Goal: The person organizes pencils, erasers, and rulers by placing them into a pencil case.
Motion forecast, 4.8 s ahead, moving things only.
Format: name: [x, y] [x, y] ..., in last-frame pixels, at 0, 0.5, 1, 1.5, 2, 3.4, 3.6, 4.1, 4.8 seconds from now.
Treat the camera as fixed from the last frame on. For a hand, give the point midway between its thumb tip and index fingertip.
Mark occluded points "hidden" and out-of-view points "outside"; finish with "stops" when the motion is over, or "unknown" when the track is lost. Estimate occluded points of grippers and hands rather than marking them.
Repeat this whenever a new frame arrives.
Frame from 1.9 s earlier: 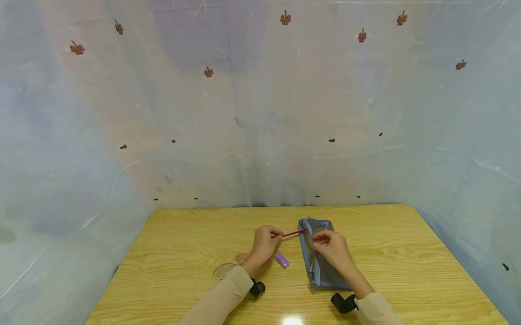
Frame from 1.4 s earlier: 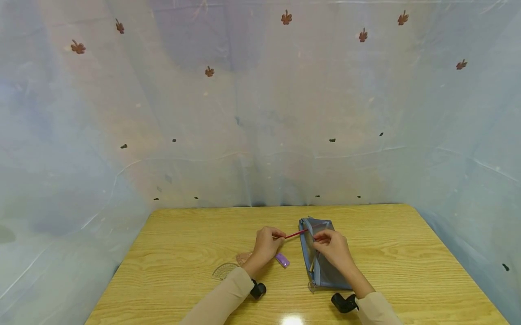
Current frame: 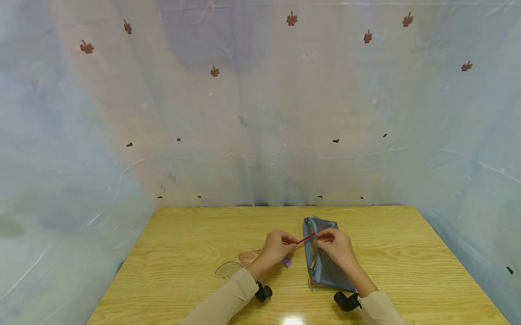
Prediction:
red pencils: [301, 240] [305, 243] [310, 247] [313, 249] [314, 247] [306, 249] stops
left hand: [294, 246] [299, 248] [306, 253] [309, 256] [311, 259] [297, 253] [296, 255] [295, 259] [296, 262]

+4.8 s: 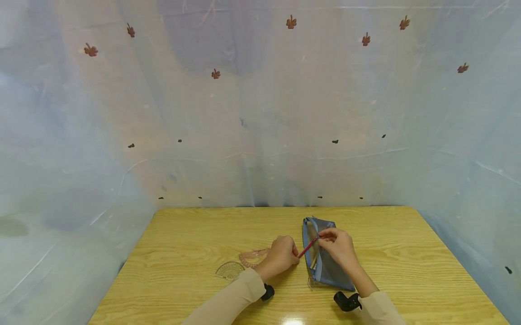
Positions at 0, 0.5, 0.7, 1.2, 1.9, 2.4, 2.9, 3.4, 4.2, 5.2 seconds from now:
left hand: [296, 262] [296, 263] [296, 263] [300, 260] [310, 261] [312, 261] [305, 254] [302, 254] [298, 255] [305, 261]

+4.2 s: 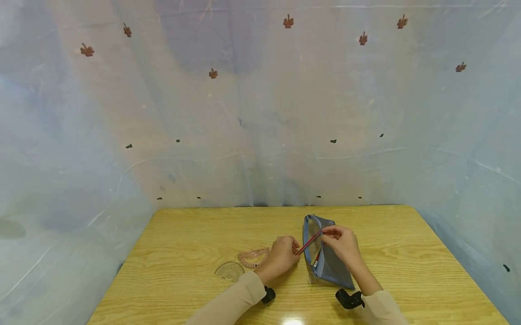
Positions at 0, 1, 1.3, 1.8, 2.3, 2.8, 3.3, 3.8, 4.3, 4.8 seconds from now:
red pencils: [308, 245] [312, 248] [314, 249] [316, 251] stops
left hand: [297, 254] [304, 260] [306, 262] [308, 261] [308, 263] [306, 260] [300, 258] [290, 261] [284, 263] [285, 261]

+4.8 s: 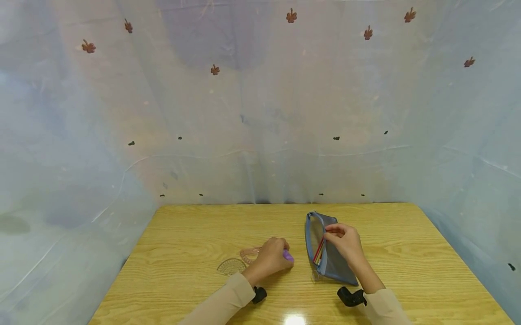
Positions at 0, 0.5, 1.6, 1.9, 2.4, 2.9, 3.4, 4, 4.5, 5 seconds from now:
purple eraser: [287, 255] [292, 253] [300, 248] [304, 244] [309, 245] stops
left hand: [287, 258] [292, 256] [302, 249] [306, 247] [311, 247] [314, 246] [313, 245] [306, 243] [290, 241] [277, 243]

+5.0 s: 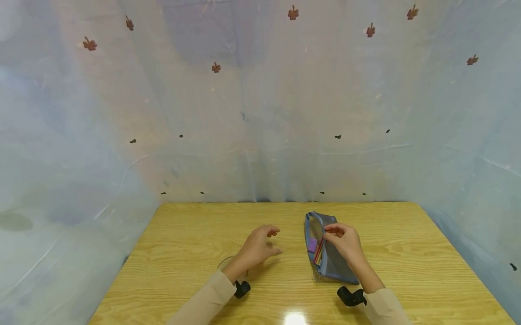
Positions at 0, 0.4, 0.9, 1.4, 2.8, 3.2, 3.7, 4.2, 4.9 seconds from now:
left hand: [278, 242] [266, 242] [255, 250] [252, 255] [251, 257] [251, 256] [248, 255] [246, 254] [243, 245]

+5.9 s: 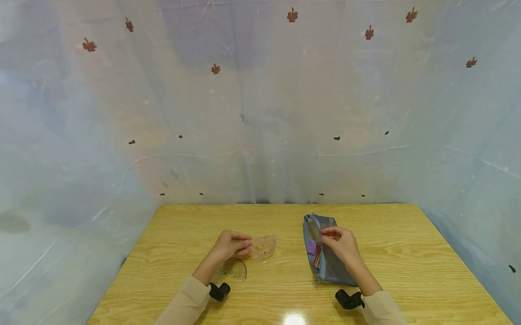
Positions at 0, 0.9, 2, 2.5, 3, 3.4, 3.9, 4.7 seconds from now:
pink transparent protractor: [261, 247] [272, 244] [283, 241] [287, 238] [293, 237] [298, 237] [304, 236] [311, 234]
left hand: [247, 242] [258, 238] [270, 235] [273, 233] [279, 233] [286, 233] [290, 231] [295, 228]

